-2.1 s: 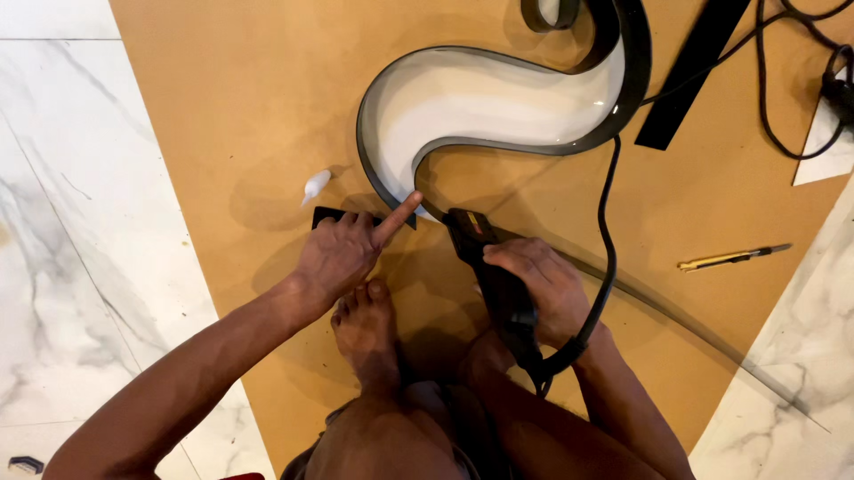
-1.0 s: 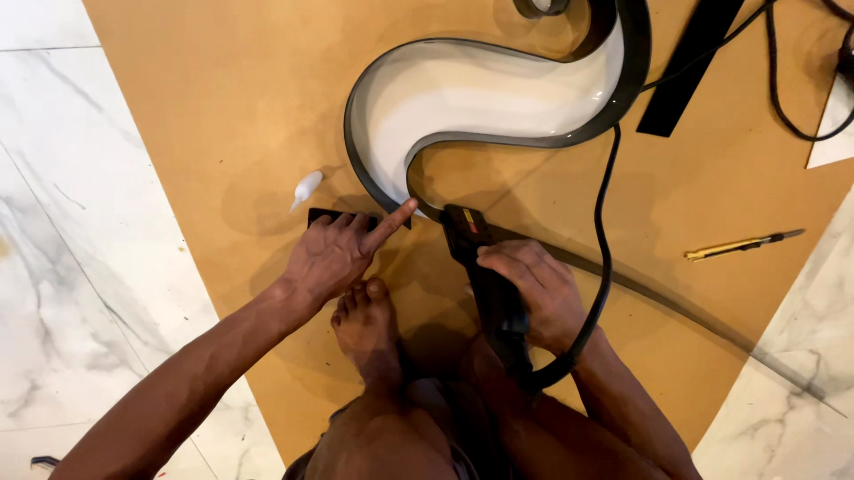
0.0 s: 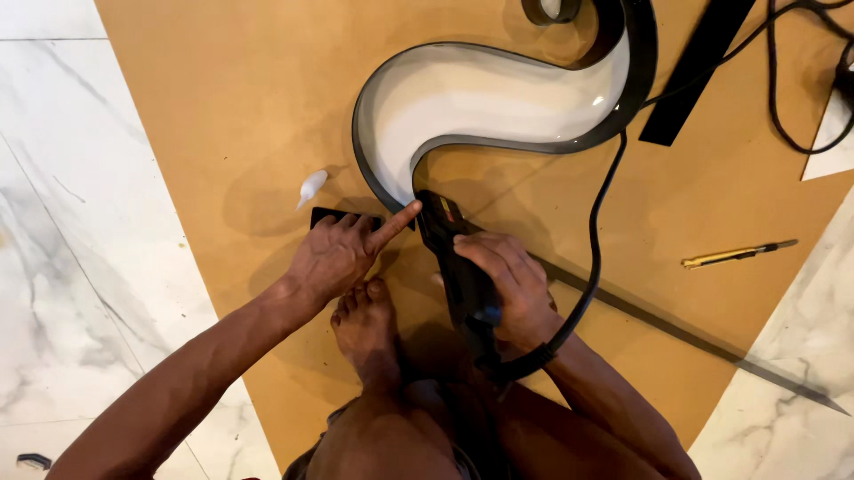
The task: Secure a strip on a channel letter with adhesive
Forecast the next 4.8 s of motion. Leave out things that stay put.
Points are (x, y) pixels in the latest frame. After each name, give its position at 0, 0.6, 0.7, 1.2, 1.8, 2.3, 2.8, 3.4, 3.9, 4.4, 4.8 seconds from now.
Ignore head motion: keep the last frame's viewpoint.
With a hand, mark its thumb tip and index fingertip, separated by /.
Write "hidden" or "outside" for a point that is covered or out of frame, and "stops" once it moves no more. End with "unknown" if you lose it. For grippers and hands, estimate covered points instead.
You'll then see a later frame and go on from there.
black hair straightener: (464, 276) (462, 275) (464, 275) (470, 281) (474, 283) (477, 286) stops
long dark flexible edging strip: (621, 301) (614, 299) (614, 300) (620, 306) (626, 302) (636, 308) (638, 311) (638, 308) (638, 300) (639, 306) (647, 316)
left hand: (370, 238)/(416, 208) (372, 242)/(416, 205) (372, 242)/(417, 205) (373, 240)/(416, 204) (413, 204)/(443, 192) (408, 159)/(426, 151) (408, 156)/(453, 171) (409, 143)/(470, 167) (409, 153)/(450, 169) (420, 168)/(437, 175) (435, 177)/(433, 177)
right hand: (465, 284)/(454, 236) (457, 283)/(452, 237) (461, 273)/(452, 236) (474, 264)/(460, 235) (470, 280)/(464, 240) (475, 304)/(465, 245) (474, 305)/(466, 249) (470, 301)/(470, 247) (476, 297)/(466, 246) (480, 319)/(468, 247) (467, 299)/(464, 248)

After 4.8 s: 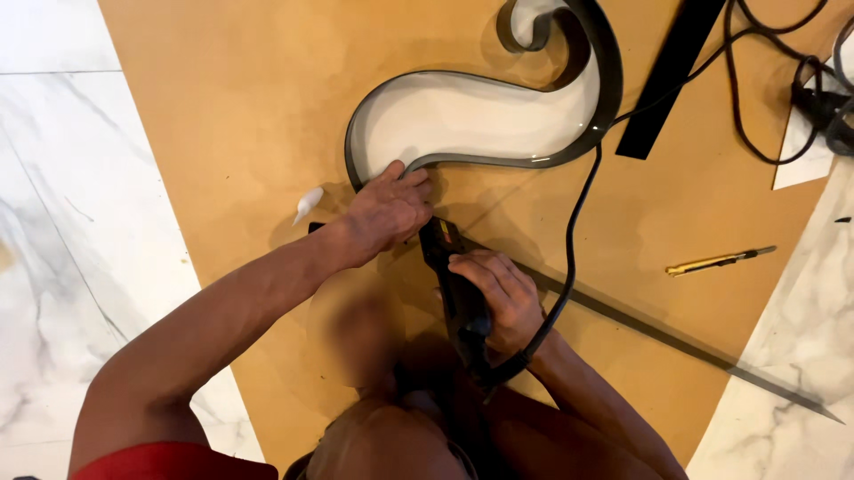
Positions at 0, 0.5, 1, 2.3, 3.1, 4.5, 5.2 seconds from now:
black hair straightener: (462, 293) (461, 294) (462, 295) (460, 296) (457, 297) (473, 299) (478, 301)
long dark flexible edging strip: (617, 315) (617, 315) (615, 317) (597, 313) (598, 315) (593, 301) (600, 301)
left hand: (423, 193)/(421, 193) (419, 202)/(421, 201) (414, 215)/(438, 205) (390, 283)/(401, 234) (374, 260)/(409, 223) (376, 257)/(405, 223) (400, 212)/(465, 197)
right hand: (449, 302)/(446, 255) (453, 285)/(446, 257) (453, 285)/(446, 254) (452, 287)/(446, 257) (456, 281)/(443, 258) (471, 297)/(455, 261) (466, 291)/(459, 262)

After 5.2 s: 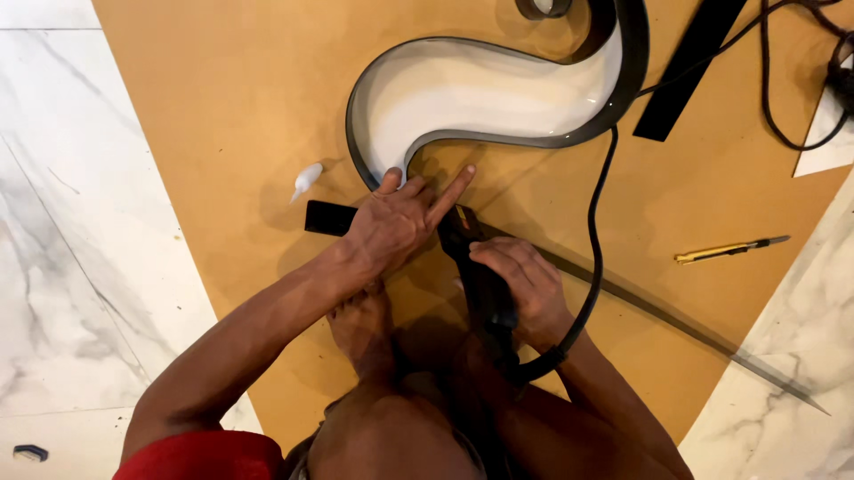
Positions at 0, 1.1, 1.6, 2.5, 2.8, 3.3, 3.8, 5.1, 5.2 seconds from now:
long dark flexible edging strip: (618, 291) (620, 296) (622, 305) (632, 292) (630, 296) (631, 305) (618, 305) (624, 316) (624, 314)
left hand: (404, 188)/(474, 174) (394, 268)/(407, 209) (391, 252)/(411, 195) (374, 199)/(389, 196) (372, 204)/(391, 194) (395, 246)/(421, 207) (393, 249)/(426, 209) (413, 233)/(428, 197) (412, 235)/(433, 193)
right hand: (473, 276)/(466, 245) (483, 281)/(466, 241) (491, 252)/(472, 231) (480, 281)/(475, 247) (488, 282)/(475, 246) (477, 275)/(467, 246) stops

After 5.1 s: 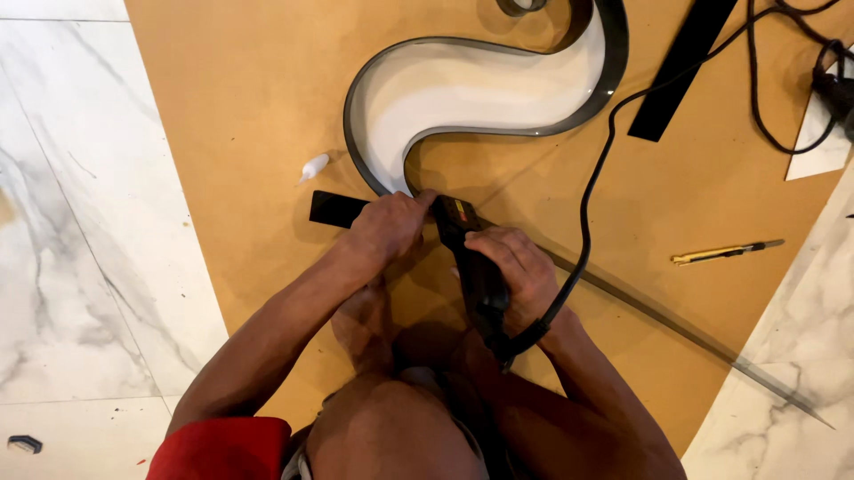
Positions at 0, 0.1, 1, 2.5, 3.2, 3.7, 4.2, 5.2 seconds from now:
small white glue bottle: (315, 167) (315, 167) (315, 167) (431, 260) (429, 241) (426, 243) (359, 265) (321, 174)
long dark flexible edging strip: (614, 293) (614, 292) (599, 291) (553, 303) (551, 302) (550, 301) (560, 299) (592, 290)
left hand: (413, 226)/(430, 193) (412, 227)/(434, 187) (334, 219)/(324, 229) (435, 268)/(438, 261) (430, 239)/(438, 237) (430, 243)/(436, 242) (375, 269)/(356, 286) (395, 226)/(385, 240)
right hand: (479, 258)/(463, 232) (476, 259)/(464, 232) (474, 252)/(460, 233) (450, 283)/(457, 237) (442, 269)/(457, 240) (443, 270)/(457, 240) (461, 255)/(459, 240) (466, 272)/(462, 235)

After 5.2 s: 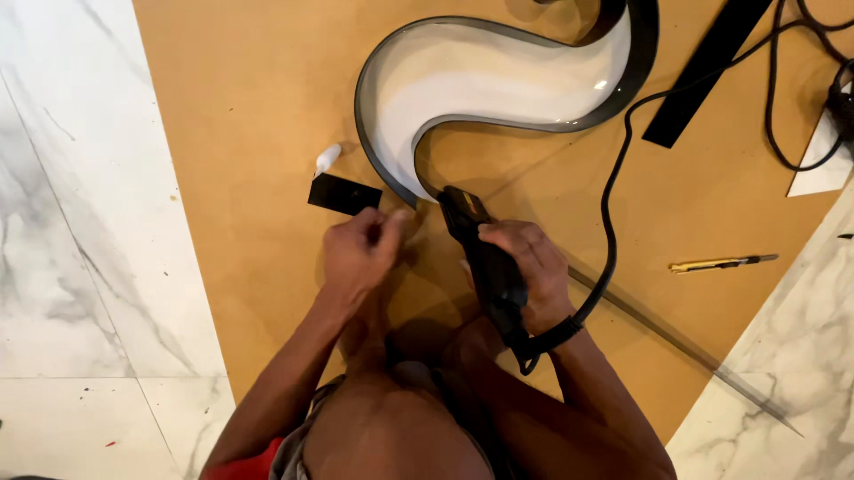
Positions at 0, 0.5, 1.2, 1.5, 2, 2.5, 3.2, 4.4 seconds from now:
black hair straightener: (492, 269) (495, 265) (496, 260) (495, 258) (495, 258) (493, 259) (499, 260) (510, 261)
long dark flexible edging strip: (614, 300) (619, 292) (620, 288) (618, 286) (617, 285) (615, 286) (622, 280) (611, 276)
left hand: (402, 218)/(390, 232) (420, 177)/(389, 195) (421, 173)/(390, 196) (433, 192)/(398, 196) (425, 179)/(394, 195) (423, 180)/(397, 194) (416, 175)/(474, 145) (412, 163)/(449, 149)
right hand: (483, 272)/(480, 233) (485, 252)/(480, 226) (484, 256)/(480, 224) (482, 249)/(479, 224) (483, 259)/(479, 223) (480, 263)/(475, 224) (490, 259)/(481, 224) (498, 261)/(491, 225)

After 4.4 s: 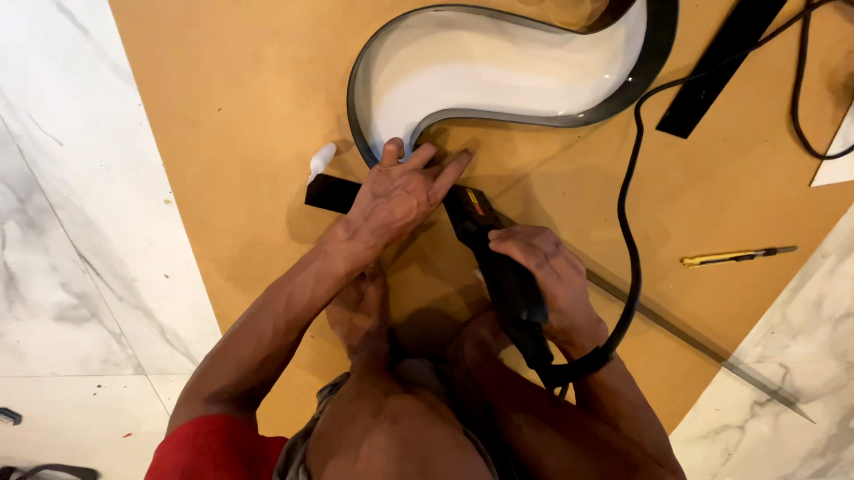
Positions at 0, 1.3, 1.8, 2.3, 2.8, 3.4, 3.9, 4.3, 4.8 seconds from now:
black hair straightener: (508, 277) (517, 278) (515, 281) (516, 280) (520, 280) (758, 270) (707, 176) stops
long dark flexible edging strip: (617, 293) (611, 286) (609, 282) (612, 280) (611, 283) (615, 293) (615, 293) (603, 292) (608, 276)
left hand: (407, 165)/(446, 149) (426, 174)/(447, 167) (447, 181)/(433, 193) (450, 176)/(431, 192) (444, 174)/(433, 191) (432, 196)/(431, 193) (418, 199)/(445, 178) (427, 228)/(453, 206) (451, 262)/(454, 214)
right hand: (496, 276)/(488, 235) (491, 274)/(497, 237) (504, 281)/(495, 242) (505, 284)/(497, 242) (496, 273)/(499, 238) (682, 265)/(709, 237) (676, 226)/(696, 191) (502, 231)/(506, 212) (516, 222)/(508, 213)

